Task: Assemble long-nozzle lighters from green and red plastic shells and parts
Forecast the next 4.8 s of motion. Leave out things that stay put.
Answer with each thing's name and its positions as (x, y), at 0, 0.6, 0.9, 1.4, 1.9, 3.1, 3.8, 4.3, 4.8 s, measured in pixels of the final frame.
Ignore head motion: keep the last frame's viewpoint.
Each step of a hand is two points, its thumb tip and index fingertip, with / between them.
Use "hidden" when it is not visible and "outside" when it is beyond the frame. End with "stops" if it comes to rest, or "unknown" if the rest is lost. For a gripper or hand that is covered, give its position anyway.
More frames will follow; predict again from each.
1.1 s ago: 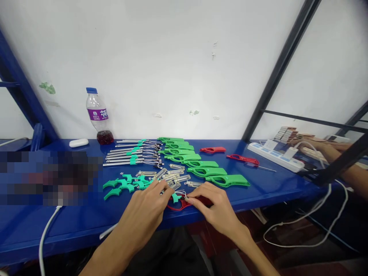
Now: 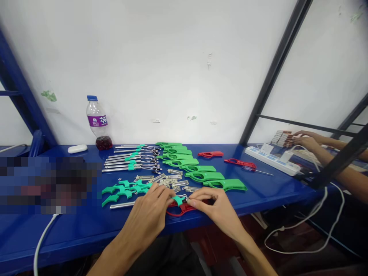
metal nozzle tube with teal collar: (132, 204) (134, 203) (134, 203) (133, 204) (135, 203) (154, 203) (152, 211) (153, 210) (157, 209)
left hand: (168, 197)/(174, 200) (172, 200)/(178, 200) (168, 201)/(179, 202) (162, 202)/(179, 203) (179, 209)/(180, 209) (152, 201)/(154, 205) (151, 210)/(155, 213) (154, 208)/(159, 211) (155, 204)/(161, 212)
right hand: (187, 201)/(188, 200) (189, 202)/(187, 193) (188, 207)/(189, 202) (188, 206)/(189, 205) (191, 208)/(191, 210) (191, 211)/(192, 214) (187, 218)/(191, 214) stops

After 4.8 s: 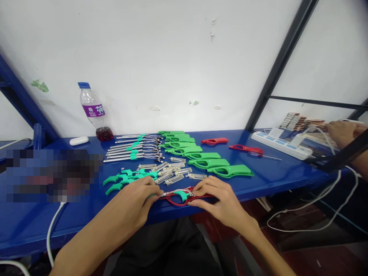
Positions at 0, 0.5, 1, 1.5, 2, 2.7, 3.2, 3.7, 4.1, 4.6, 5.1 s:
metal nozzle tube with teal collar: (160, 195) (162, 196) (162, 195) (155, 196) (158, 195) (159, 195) (156, 197) (136, 200) (117, 204) (126, 201) (141, 199)
left hand: (158, 191)/(165, 198) (157, 191)/(166, 198) (156, 192)/(164, 199) (161, 198)/(164, 193) (158, 195)/(162, 195) (156, 194)/(162, 204) (153, 196)/(165, 196) (161, 194)/(171, 196) (163, 192)/(175, 192) (173, 196)/(182, 195) (146, 176)/(151, 175)
right hand: (190, 203)/(194, 200) (190, 204)/(194, 200) (190, 203)/(194, 199) (190, 203)/(195, 201) (190, 203)/(195, 200) (191, 203)/(195, 200) (191, 202)/(196, 200) (190, 202)/(194, 200) (210, 184)/(209, 173) (257, 148)/(256, 150) (255, 152)/(256, 151)

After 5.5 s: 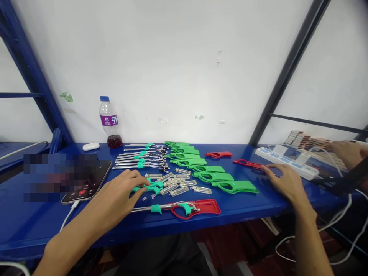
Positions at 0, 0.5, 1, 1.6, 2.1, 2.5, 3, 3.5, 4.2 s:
left hand: (148, 186)/(149, 188) (147, 187)/(150, 190) (143, 179)/(145, 177) (143, 193)/(145, 199) (145, 190)/(144, 197) (147, 187)/(146, 192) (148, 183)/(149, 186) (151, 180)/(154, 180) (164, 179)/(158, 183)
right hand: (263, 167)/(265, 170) (209, 183)/(209, 183) (200, 191)/(200, 187) (200, 190)/(200, 189) (183, 184)/(182, 179) (170, 184)/(168, 183) (172, 182)/(171, 182) (178, 173)/(172, 177) (173, 182)/(165, 179)

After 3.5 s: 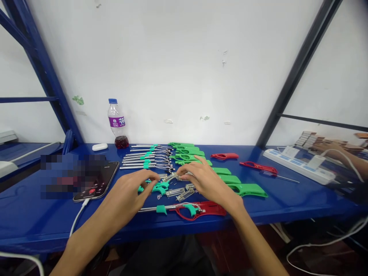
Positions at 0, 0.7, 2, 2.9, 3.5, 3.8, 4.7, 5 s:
metal nozzle tube with teal collar: (151, 209) (151, 209) (151, 209) (151, 209) (137, 211) (138, 210) (165, 207) (167, 206)
clear plastic gas tank: (172, 176) (176, 182) (180, 186) (173, 190) (209, 188) (211, 193) (208, 200) (207, 205)
left hand: (157, 181)/(159, 181) (170, 180)/(164, 184) (175, 182)/(159, 190) (174, 189)/(152, 196) (178, 199)/(184, 203) (181, 199)/(184, 208) (174, 197)/(179, 201) (168, 202)/(170, 208)
right hand: (183, 174)/(177, 178) (178, 183)/(171, 180) (183, 187)/(174, 183) (182, 188)/(176, 194) (206, 197)/(210, 198) (203, 201)/(205, 203) (203, 199)/(200, 205) (207, 198)/(201, 206)

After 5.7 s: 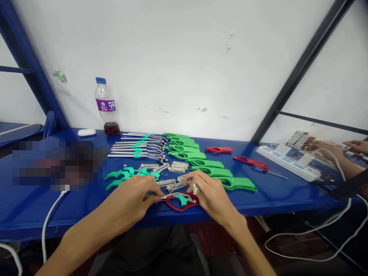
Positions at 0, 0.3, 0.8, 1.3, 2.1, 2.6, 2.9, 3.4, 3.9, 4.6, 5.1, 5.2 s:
metal nozzle tube with teal collar: (161, 198) (162, 198) (161, 198) (133, 200) stops
left hand: (159, 193)/(163, 199) (159, 194)/(164, 199) (157, 195)/(162, 201) (176, 183)/(182, 173) (177, 185)/(185, 185) (177, 187)/(186, 188) (176, 187)/(186, 187) (178, 187)/(186, 187) (177, 186)/(186, 186) (179, 188)/(185, 190) stops
right hand: (195, 183)/(185, 189) (193, 182)/(185, 189) (191, 182)/(183, 186) (186, 183)/(187, 192) (186, 191)/(188, 188) stops

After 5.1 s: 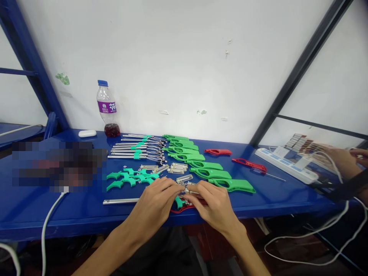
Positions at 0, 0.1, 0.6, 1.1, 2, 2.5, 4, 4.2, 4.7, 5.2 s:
metal nozzle tube with teal collar: (133, 201) (133, 201) (133, 201) (133, 201) (133, 201) (117, 195) (120, 195) stops
clear plastic gas tank: (193, 192) (193, 192) (191, 193) (190, 194) (196, 188) (193, 194) (195, 195) (194, 194) (195, 198) (194, 199)
left hand: (178, 192)/(185, 194) (178, 191)/(184, 192) (179, 191)/(184, 195) (179, 192)/(183, 195) (167, 205)/(172, 198) (160, 195)/(165, 198) (161, 194)/(165, 201) (161, 193)/(165, 202) (162, 194)/(168, 198) (159, 195)/(166, 202)
right hand: (185, 196)/(188, 197) (187, 194)/(188, 194) (187, 196)/(187, 192) (186, 197)/(187, 194) (189, 190)/(190, 187) (188, 196)/(187, 194) (188, 197)/(186, 196) (189, 196)/(187, 196) (188, 200)/(186, 200) (189, 199)/(186, 201)

